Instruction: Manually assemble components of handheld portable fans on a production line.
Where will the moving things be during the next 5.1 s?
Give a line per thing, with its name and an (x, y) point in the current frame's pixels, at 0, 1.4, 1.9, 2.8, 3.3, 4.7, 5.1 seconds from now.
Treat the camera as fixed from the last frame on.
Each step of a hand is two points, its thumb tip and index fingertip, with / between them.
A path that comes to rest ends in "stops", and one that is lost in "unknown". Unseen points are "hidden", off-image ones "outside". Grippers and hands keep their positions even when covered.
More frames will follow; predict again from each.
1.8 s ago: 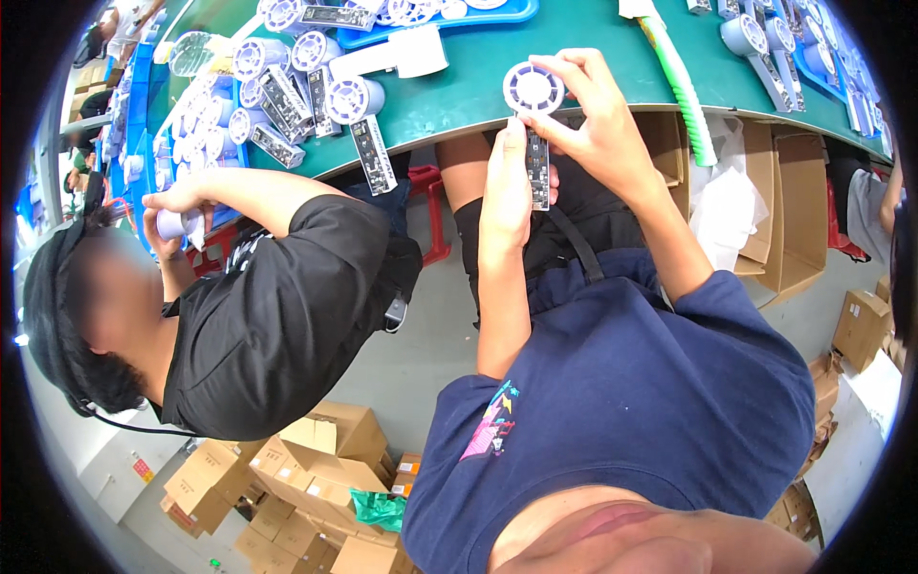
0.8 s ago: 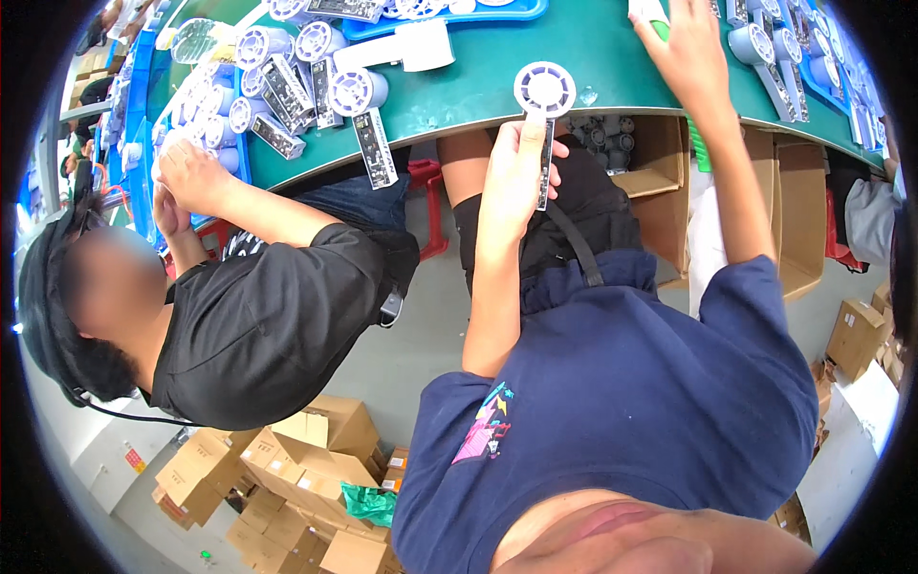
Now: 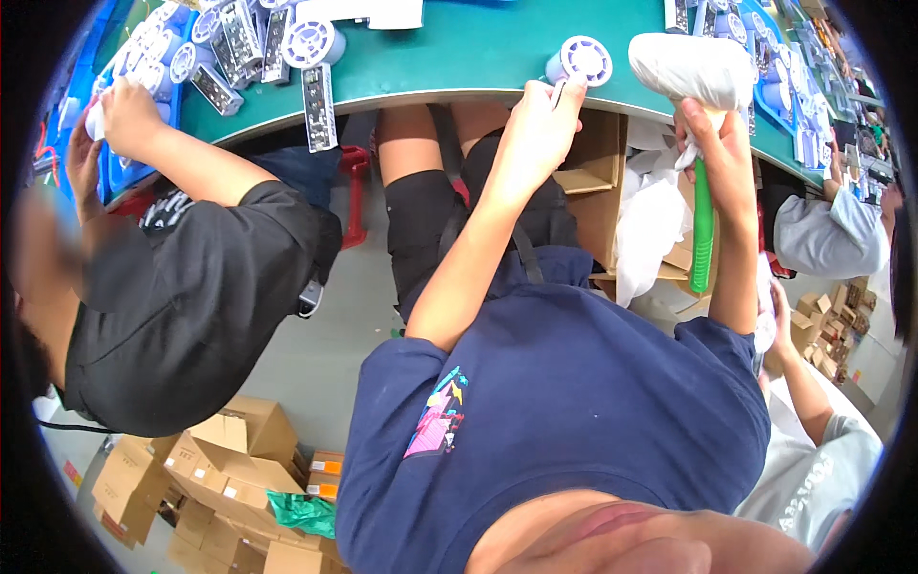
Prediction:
lavender handheld fan: (572, 79) (541, 64) (561, 76) (559, 80) (541, 76) hidden hidden
green-handled mallet with wrapped head: (699, 129) (655, 83) (630, 67) (660, 143) (643, 19) (645, 33) (645, 33)
left hand: (577, 81)/(560, 106) (546, 87)/(532, 59) (563, 103)/(539, 83) (562, 104)/(540, 90) (522, 87)/(532, 87) (356, 105)/(284, 102) (340, 103)/(315, 112)
right hand: (685, 103)/(684, 103) (633, 49)/(626, 36) (593, 76)/(620, 50) (630, 133)/(638, 113) (628, 31)/(639, 11) outside outside

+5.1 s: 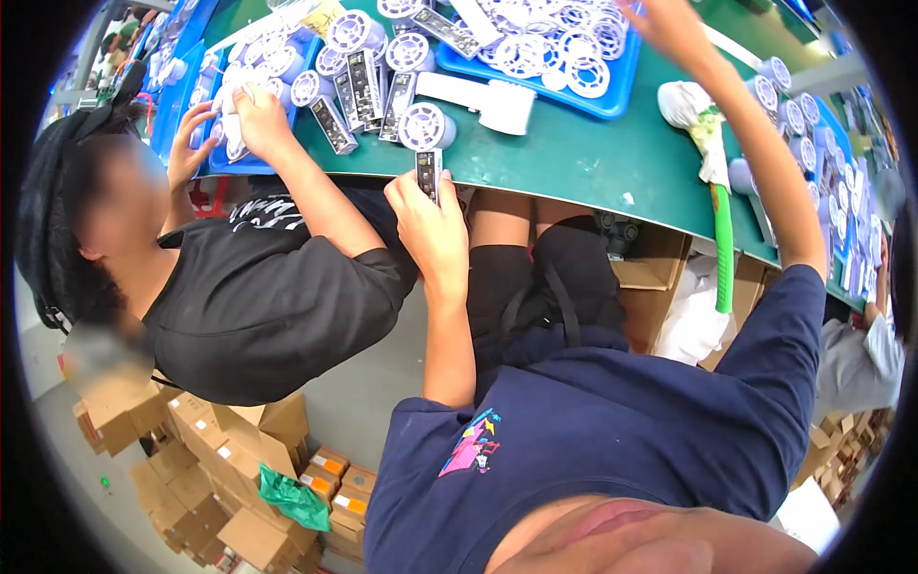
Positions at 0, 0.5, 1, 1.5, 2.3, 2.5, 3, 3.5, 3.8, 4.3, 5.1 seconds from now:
lavender handheld fan: (427, 155) (570, 190) (587, 190) (598, 196) (599, 195) (592, 199) (586, 198) (578, 214) stops
small round fan cap: hidden hidden (624, 136) (606, 163) (606, 159) (600, 162) (597, 164) (587, 180) (582, 178) (584, 171) hidden
white slotted fan ring: hidden hidden hidden hidden hidden hidden (596, 73) (593, 69) (623, 84) (638, 179) (594, 188)
left hand: (445, 177)/(421, 177) (572, 218)/(548, 203) (584, 199)/(583, 201) (594, 199)/(604, 206) (593, 198)/(602, 208) (581, 203)/(591, 213) (575, 205)/(587, 215) (564, 218)/(578, 225) (563, 217)/(577, 225) (561, 209)/(576, 214) (564, 200)/(582, 215)
right hand: (628, 9)/outside (567, 69)/(556, 57) (634, 135)/(619, 119) (616, 184)/(608, 158) (616, 178)/(617, 163) (620, 192)/(625, 169) (645, 138)/(647, 128) (590, 62)/(607, 33) (621, 90)/(627, 65) (644, 193)/(654, 147) (600, 202)/(588, 150)

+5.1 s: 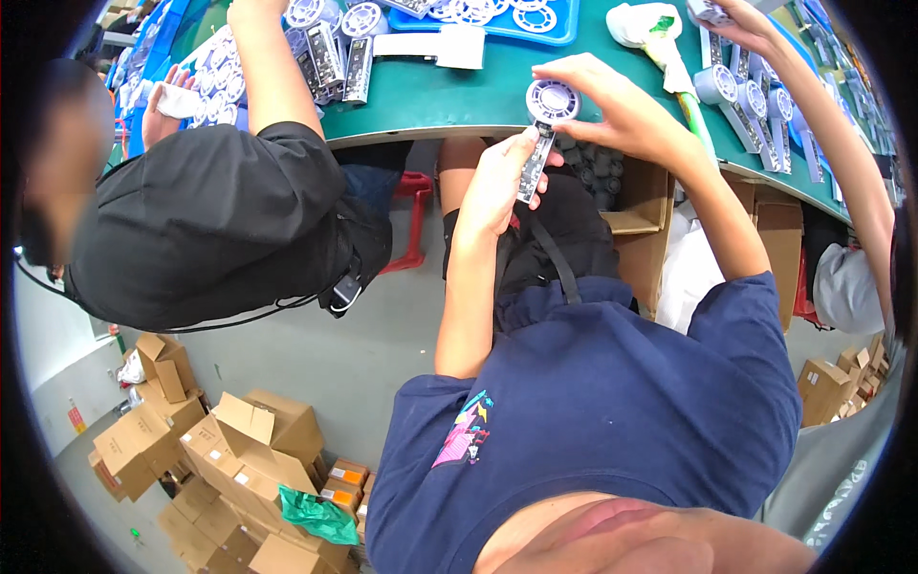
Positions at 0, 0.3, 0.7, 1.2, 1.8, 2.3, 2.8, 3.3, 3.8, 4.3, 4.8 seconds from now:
lavender handheld fan: (544, 133) (541, 131) (542, 134) (546, 128) (574, 132) (579, 125) (578, 127) (565, 120) (563, 117) (560, 118) (571, 119)
green-handled mallet with wrapped head: (677, 77) (677, 77) (677, 77) (677, 77) (662, 97) (662, 159) (663, 153) (665, 134) (660, 109) (582, 80) (608, 84)
white slotted fan ring: (552, 99) (551, 96) (552, 98) (554, 98) (580, 106) (582, 102) (583, 104) (584, 96) (585, 98) (582, 98) (591, 105)
left hand: (529, 127)/(552, 143) (525, 130)/(549, 143) (530, 121)/(550, 141) (545, 119)/(548, 149) (579, 126)/(579, 158) (591, 123)/(583, 164) (590, 124)/(583, 159) (576, 143)/(545, 129) (563, 136)/(539, 116) (561, 136)/(539, 118) (573, 136)/(549, 121)
right hand: (565, 121)/(540, 70) (567, 121)/(537, 73) (573, 122)/(540, 77) (631, 77)/(643, 44) (661, 90)/(664, 78) (653, 146)/(663, 120) (654, 152)/(660, 124) (652, 135)/(653, 122) (638, 102)/(640, 93) (595, 63)/(584, 42) (615, 83)/(603, 59)

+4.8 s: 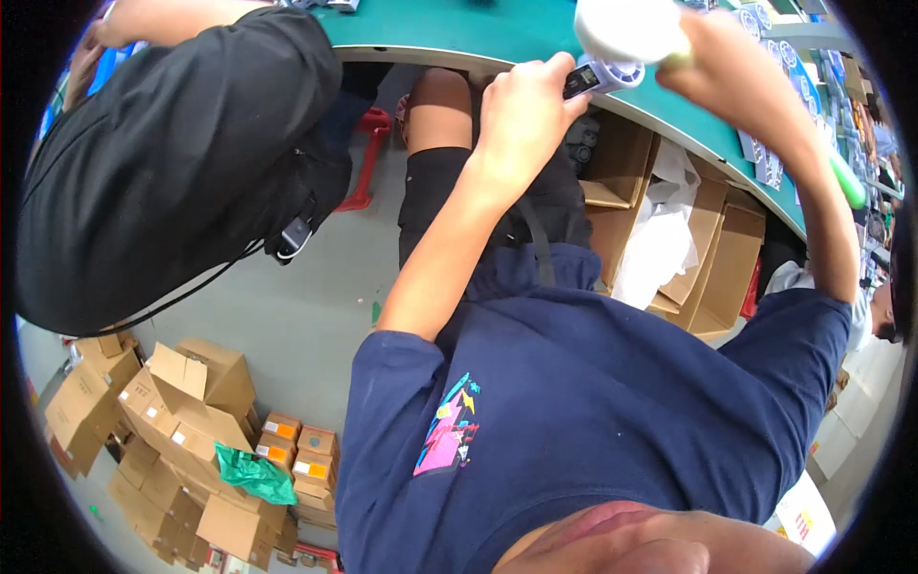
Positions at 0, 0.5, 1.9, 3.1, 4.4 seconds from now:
lavender handheld fan: (588, 77) (594, 78) (573, 13) outside hidden
green-handled mallet with wrapped head: (674, 55) (693, 152) (700, 60) stops
white slotted fan ring: (622, 69) (621, 54) outside hidden hidden
left hand: (586, 96)/(563, 74) (587, 97)/(569, 77) (573, 34)/(565, 23) (603, 41)/(599, 42) (535, 70)/(544, 65)
right hand: (661, 56)/(653, 29) (669, 141)/(674, 117) (626, 74)/(623, 50) outside (581, 89)/(583, 76)

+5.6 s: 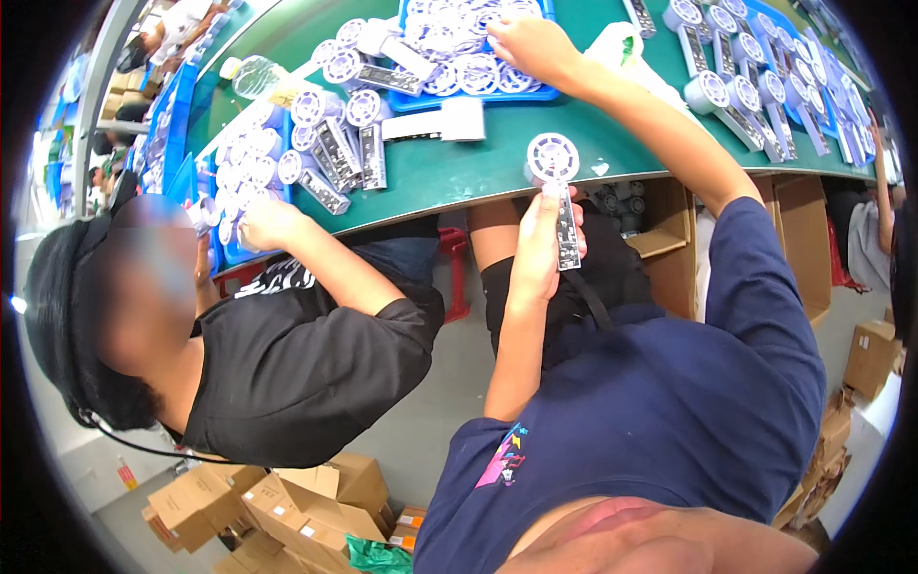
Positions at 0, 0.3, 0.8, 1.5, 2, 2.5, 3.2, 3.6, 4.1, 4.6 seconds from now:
lavender handheld fan: (558, 194) (555, 176) (572, 178) (571, 184) (558, 194) (549, 192) (556, 183) stops
small round fan cap: hidden (549, 76) (567, 142) (564, 151) (556, 160) (547, 158) hidden hidden hidden hidden
white slotted fan ring: (519, 76) (519, 76) (519, 76) (519, 76) (519, 76) (516, 65) (545, 153) stops
left hand: (548, 190)/(573, 192) (545, 175)/(570, 177) (576, 174)/(590, 185) (574, 180)/(587, 187) (555, 192)/(577, 193) (544, 189)/(563, 193) (539, 180)/(565, 193) (536, 179)/(562, 188) (537, 178)/(566, 198) (535, 171)/(565, 194)
right hand: (497, 42)/(496, 33) (556, 90)/(554, 71) (578, 158)/(574, 135) (578, 161)/(574, 144) (516, 57)/(521, 42) (512, 69)/(511, 38) (561, 169)/(543, 125) stops

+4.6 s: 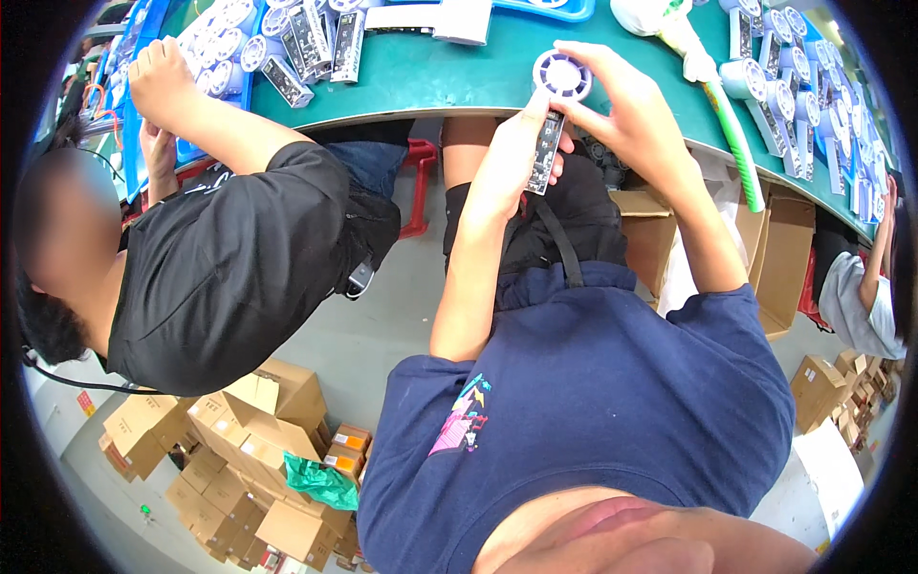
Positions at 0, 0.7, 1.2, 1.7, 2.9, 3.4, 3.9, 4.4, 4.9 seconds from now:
green-handled mallet with wrapped head: (697, 66) (697, 66) (673, 63) (660, 139) (542, 69) (623, 144) (678, 145) (689, 111) (701, 60)
white slotted fan ring: (562, 75) (563, 75) (563, 75) (558, 76) (569, 82) (564, 71) (570, 82) (579, 79) (595, 83)
left hand: (536, 94)/(563, 129) (546, 95)/(565, 124) (551, 93)/(568, 123) (561, 92)/(571, 127) (586, 127)/(569, 143) (591, 133)/(583, 142) (590, 139)/(576, 144) (592, 140)/(581, 133) (592, 134)/(569, 124)
right hand: (562, 103)/(566, 48) (638, 50)/(660, 11) (646, 50)/(668, 24) (641, 123)/(644, 134) (559, 45)/(579, 33) (620, 156)/(612, 99) (655, 135)/(656, 116) (640, 38)/(615, 17) (668, 48)/(682, 3)

